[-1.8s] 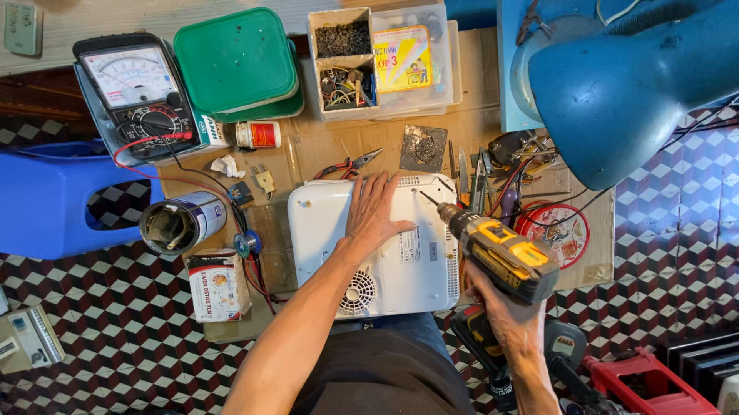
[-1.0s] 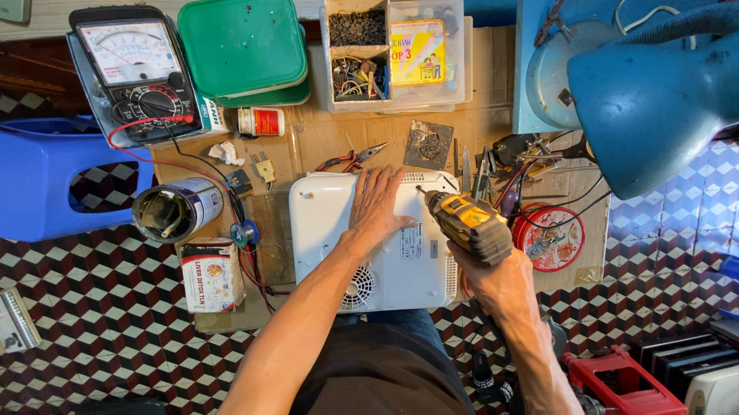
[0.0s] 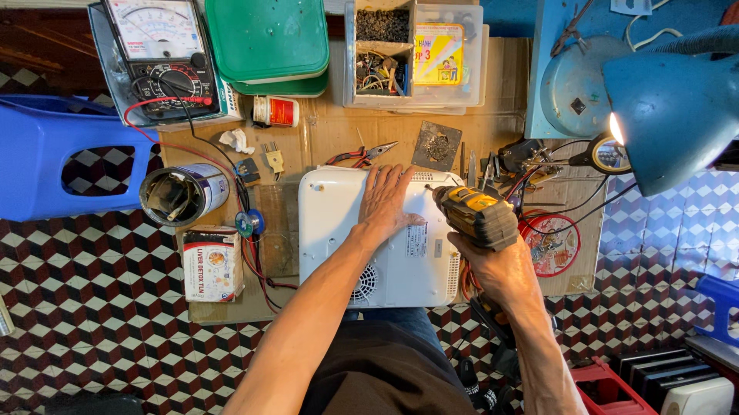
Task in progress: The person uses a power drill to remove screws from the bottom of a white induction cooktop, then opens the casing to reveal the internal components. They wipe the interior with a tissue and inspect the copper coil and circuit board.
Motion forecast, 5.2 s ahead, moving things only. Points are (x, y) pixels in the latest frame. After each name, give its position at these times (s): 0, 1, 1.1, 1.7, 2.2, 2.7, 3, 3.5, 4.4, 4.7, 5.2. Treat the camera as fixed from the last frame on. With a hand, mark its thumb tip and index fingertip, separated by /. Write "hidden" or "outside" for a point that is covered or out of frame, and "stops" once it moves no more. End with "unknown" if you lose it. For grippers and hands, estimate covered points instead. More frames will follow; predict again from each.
yellow and black cordless drill: (476, 219) (494, 234) (500, 239) (602, 398) (700, 332) (622, 241) (592, 229) (603, 224) stops
small metal screw: (427, 187) (425, 185) (425, 184) (474, 234) (542, 224) hidden hidden hidden hidden hidden hidden
left hand: (421, 226)/(411, 168) (420, 209)/(415, 165) (421, 202)/(423, 171) (492, 247)/(486, 240) (579, 241)/(574, 232) (521, 278)/(512, 263) (460, 320)/(448, 304) (307, 275)/(281, 262) (324, 232)/(274, 213) (325, 234)/(274, 211) (343, 208)/(306, 170)
right hand: (450, 237)/(465, 220) (460, 251)/(480, 227) (465, 256)/(484, 231) (565, 381)/(565, 364) (691, 324)/(683, 311) (619, 239)/(606, 233) (574, 247)/(570, 252) (488, 243)/(489, 226) (438, 222)/(443, 215) (439, 218)/(447, 213) (458, 217)/(457, 213)

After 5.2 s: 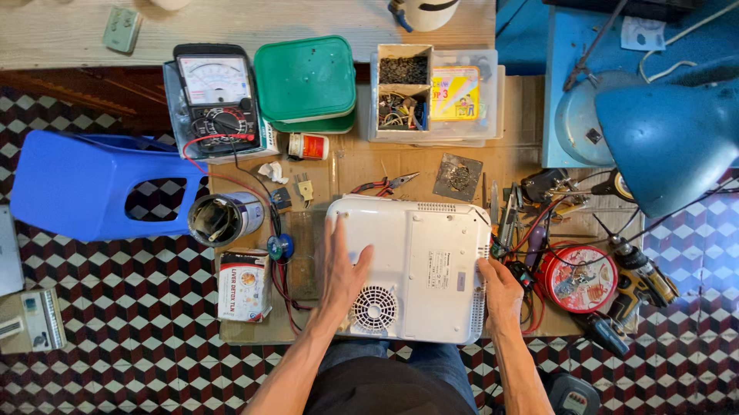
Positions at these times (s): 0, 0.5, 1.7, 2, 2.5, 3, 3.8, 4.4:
white cooktop base with copper coil: (404, 270) (402, 259) (405, 261) (401, 260) (403, 260) (416, 299) (425, 358) (419, 378)
left hand: (374, 253)/(343, 220) (441, 216)/(430, 195) (441, 213)/(423, 194) (445, 209)/(426, 194) (451, 212)/(430, 195) (494, 326)/(476, 282) outside outside
right hand: (483, 262)/(482, 258) (487, 256)/(486, 250) (469, 328)/(454, 325) (475, 323)/(453, 319) (481, 324)/(457, 317) (490, 335)/(464, 317) (488, 320)/(458, 303) (520, 371)/(492, 361)

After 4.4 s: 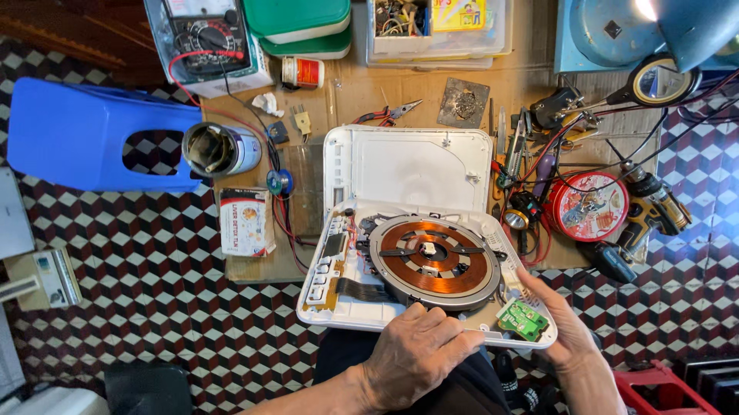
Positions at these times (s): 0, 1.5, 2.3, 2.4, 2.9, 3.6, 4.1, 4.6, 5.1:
white cooktop base with copper coil: (425, 277) (569, 313) (432, 223) (421, 207) (409, 208) (430, 194) stops
white cooktop top cover: (408, 179) (406, 214) (72, 340) (87, 328) (145, 252) (213, 148) (224, 239) (217, 248) (183, 319)
left hand: (469, 353)/(478, 334) (330, 234)/(336, 232) outside/(64, 405) outside/(77, 391) (62, 360)/(116, 324) (114, 414)/(141, 324) outside/(63, 351) outside/(105, 357) outside
right hand: (527, 269)/(498, 266) (593, 346)/(589, 314) (505, 267)/(504, 223) (491, 244)/(487, 205) (477, 216)/(481, 197) (340, 213)/(311, 166) (339, 207)/(314, 185) (336, 215)/(334, 184) outside/(160, 357)

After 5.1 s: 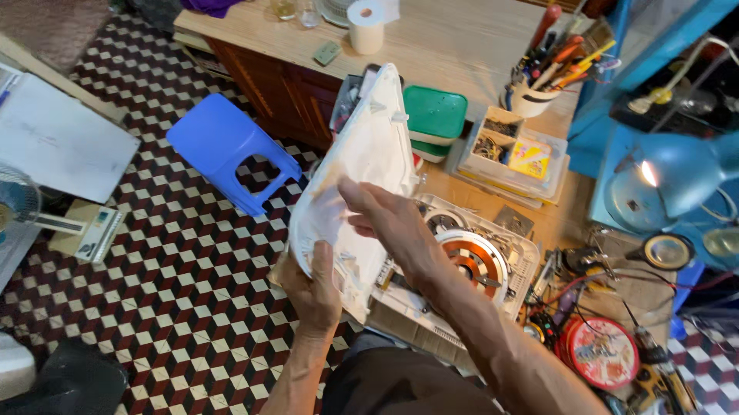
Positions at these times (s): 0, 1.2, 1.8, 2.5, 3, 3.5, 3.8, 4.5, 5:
white cooktop top cover: (352, 190) (381, 175) (382, 182) (383, 186) (380, 225) (402, 164) (425, 113) (428, 95) (406, 85)
left hand: (320, 247)/(314, 214) (298, 230)/(293, 213) (292, 236)/(290, 220) (299, 229)/(299, 216) (300, 227)/(299, 229) (332, 130)/(329, 138) (370, 61)/(368, 78) (387, 47)/(382, 63) (384, 49)/(370, 47)
right hand: (351, 185)/(339, 194) (462, 225)/(443, 227) (487, 220)/(452, 225) (488, 218)/(446, 226) (472, 224)/(447, 231) (482, 174)/(465, 200) (496, 114)/(468, 128) (504, 88)/(479, 105) (537, 222)/(511, 228)

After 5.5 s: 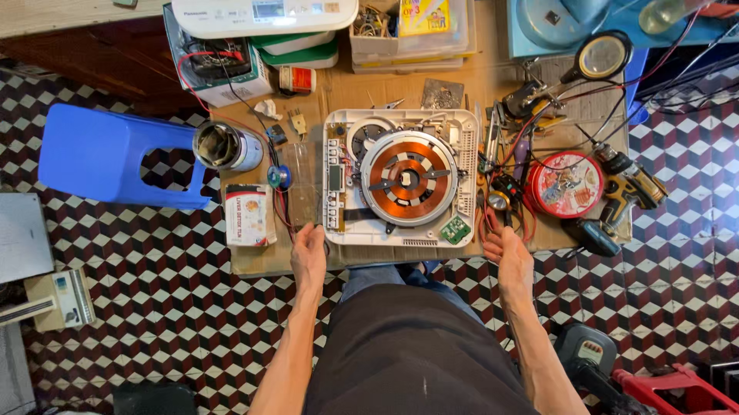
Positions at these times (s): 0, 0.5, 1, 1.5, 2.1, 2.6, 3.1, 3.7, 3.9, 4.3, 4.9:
white cooktop base with copper coil: (400, 179) (400, 179) (394, 173) (378, 165) (369, 159) (373, 165) (379, 168) (385, 177) (395, 158) (387, 154) (384, 146)
left hand: (319, 228)/(310, 225) (306, 234)/(303, 228) (359, 92)/(360, 86) (371, 81)/(362, 91) (348, 70)/(330, 97) (369, 75)/(355, 86) (363, 91)/(351, 106) (325, 136)/(319, 145) (324, 144)/(324, 156) (325, 142)/(326, 152) (314, 177)/(321, 191)
right hand: (511, 231)/(496, 230) (502, 251)/(485, 250) (422, 245)/(414, 240) (406, 217)/(405, 219) (399, 205)/(399, 203) (415, 219)/(409, 222) (422, 202)/(423, 198) (453, 153)/(451, 155) (462, 114)/(458, 119) (456, 112)/(446, 117) (466, 144)/(448, 148)

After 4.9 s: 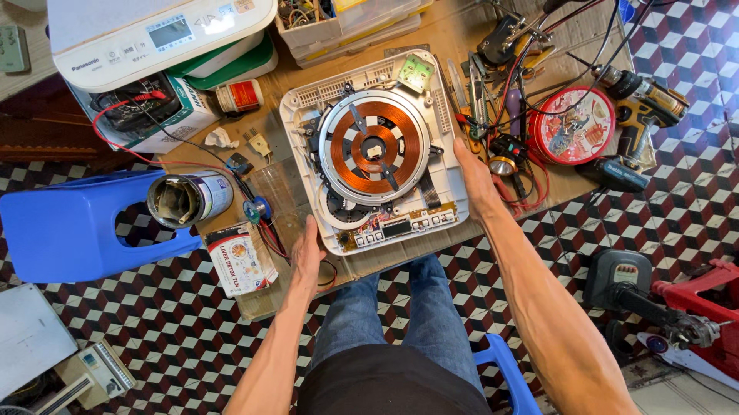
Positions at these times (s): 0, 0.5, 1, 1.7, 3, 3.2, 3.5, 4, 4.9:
white cooktop base with copper coil: (374, 153) (359, 148) (353, 132) (373, 141) stops
left hand: (308, 219)/(322, 224) (316, 227)/(331, 230) (346, 196)/(346, 201) (462, 225)/(472, 207) (387, 248)/(383, 242) (383, 240)/(378, 236) (379, 234)/(370, 235) stops
right hand: (460, 143)/(442, 145) (442, 122)/(434, 122) (489, 175)/(499, 155) (580, 303)/(615, 245) (501, 306)/(505, 281) (505, 301)/(509, 277) (504, 289)/(508, 262) (499, 276)/(496, 248) (501, 266)/(498, 241)

